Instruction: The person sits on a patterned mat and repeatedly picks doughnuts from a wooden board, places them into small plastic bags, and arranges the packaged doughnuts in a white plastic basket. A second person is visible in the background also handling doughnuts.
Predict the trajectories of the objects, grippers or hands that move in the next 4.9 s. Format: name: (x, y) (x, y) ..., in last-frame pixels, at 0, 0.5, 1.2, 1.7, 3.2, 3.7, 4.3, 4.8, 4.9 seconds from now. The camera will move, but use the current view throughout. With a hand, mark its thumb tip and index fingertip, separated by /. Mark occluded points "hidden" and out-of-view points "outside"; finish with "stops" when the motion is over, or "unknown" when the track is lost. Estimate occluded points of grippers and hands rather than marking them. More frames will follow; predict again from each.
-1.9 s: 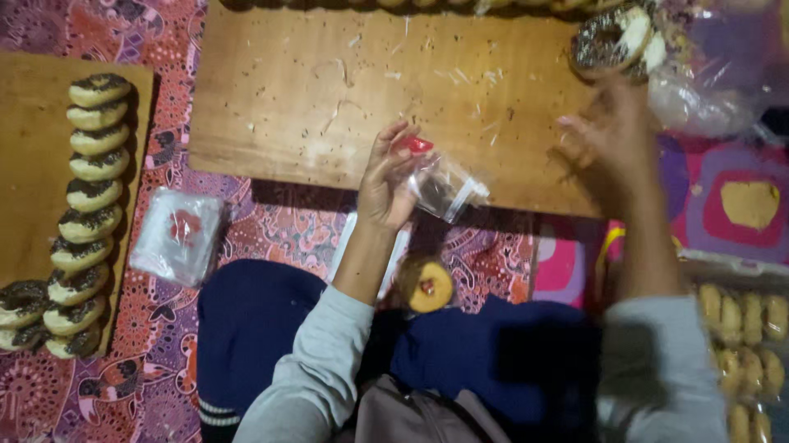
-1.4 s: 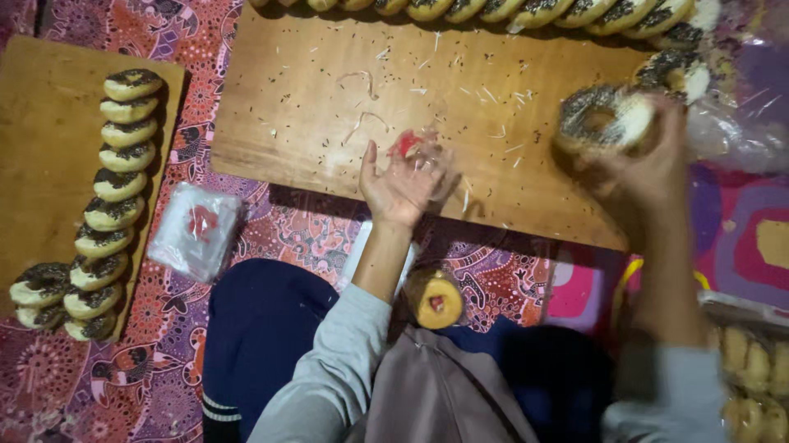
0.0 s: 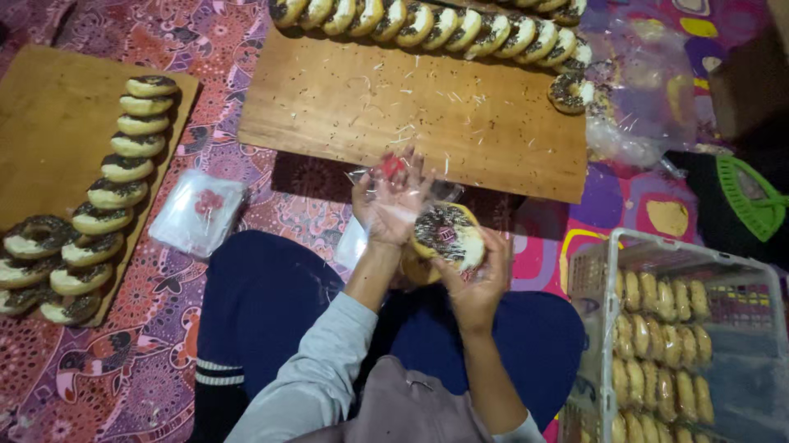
chocolate and cheese doughnut: (449, 236) (436, 225) (366, 244) (265, 336) (281, 298) (414, 256) (412, 247) (420, 230) (469, 258)
clear plastic bag with red logo: (397, 187) (423, 209) (364, 239) (266, 329) (281, 298) (414, 256) (412, 247) (420, 228) (469, 258)
bagged doughnut: (417, 267) (417, 267) (417, 267) (417, 267) (417, 267) hidden hidden (421, 245) (459, 278)
left hand: (365, 178)/(391, 149) (392, 197)/(434, 178) (377, 293)/(376, 267) (254, 303)/(259, 293) (257, 311)/(254, 327) (353, 260)/(353, 273) (399, 250)/(395, 265) (424, 256)/(401, 222) (464, 277)/(468, 254)
right hand: (434, 257)/(475, 228) (414, 244)/(457, 213) (379, 255)/(383, 222) (265, 312)/(256, 300) (320, 293)/(334, 302) (427, 240)/(430, 240) (424, 235)/(428, 232) (494, 237)/(518, 222) (524, 248)/(486, 252)

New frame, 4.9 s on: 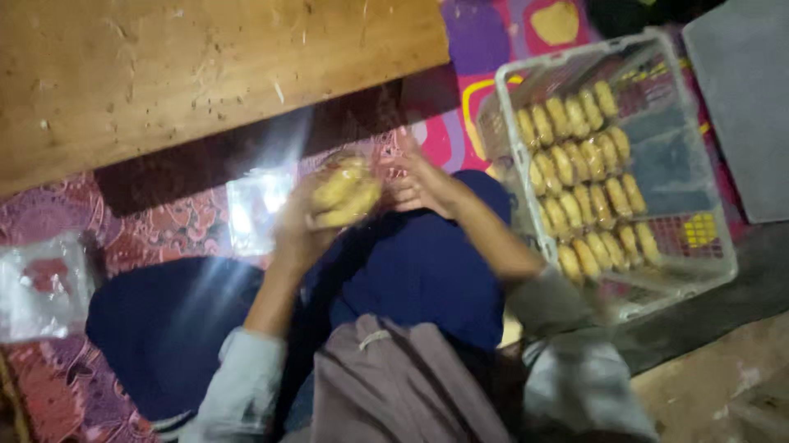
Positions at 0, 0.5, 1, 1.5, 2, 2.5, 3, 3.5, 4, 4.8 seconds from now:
chocolate and cheese doughnut: (340, 186) (568, 100) (531, 92) stops
clear plastic bag with red logo: (340, 186) (572, 100) (533, 91) stops
bagged doughnut: (353, 207) (546, 113) hidden hidden hidden hidden hidden hidden hidden hidden
bagged doughnut: (329, 202) (341, 186) (332, 180) (541, 146) (550, 150) (529, 147) stops
clear plastic bag with red logo: hidden hidden hidden hidden (268, 193) (264, 195) (241, 178) (263, 173) (271, 101) (257, 17)
left hand: (350, 206)/(338, 181) (356, 220)/(333, 161) (330, 172)/(334, 159) (378, 192)/(381, 219) (203, 204)/(179, 202) (246, 183)/(244, 182) (236, 165)/(203, 136) (245, 151)/(241, 144) (316, 156)/(319, 144) (266, 49)/(260, 34)
right hand: (405, 140)/(374, 162) (589, 103)/(579, 92) (506, 165)/(504, 156) (513, 160)/(560, 115) (534, 135)/(537, 134) (362, 246)/(342, 238) (261, 170)/(255, 162) (262, 143)/(255, 134) (296, 119)/(278, 78) (286, 92)/(269, 43)

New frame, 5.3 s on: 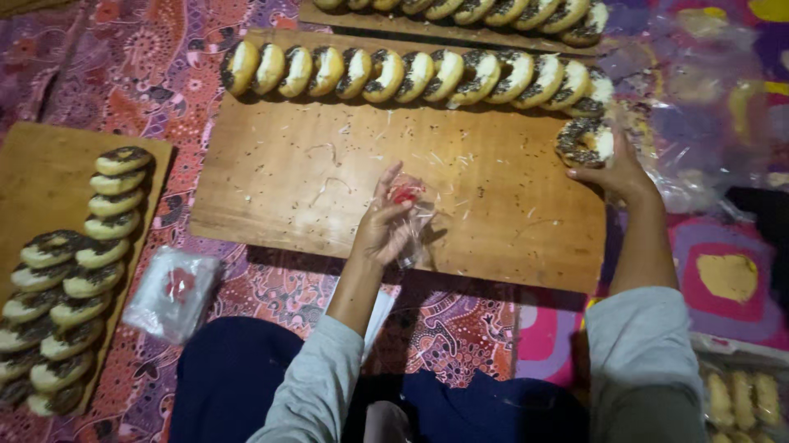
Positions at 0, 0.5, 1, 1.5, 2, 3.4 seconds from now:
clear plastic bag with red logo: (411, 212) (378, 221) (374, 318) (382, 301) hidden (244, 228)
chocolate and cheese doughnut: (586, 143) (447, 232) (428, 314) stops
left hand: (409, 203)/(397, 161) (369, 206)/(363, 188) (375, 306)/(373, 290) (365, 297)/(365, 292) (356, 260)/(346, 244) (239, 233)/(243, 213)
right hand: (572, 170)/(628, 109) (421, 262)/(461, 204) (394, 305)/(393, 293) (375, 260)/(373, 242) (325, 246)/(320, 221) (386, 251)/(397, 198)

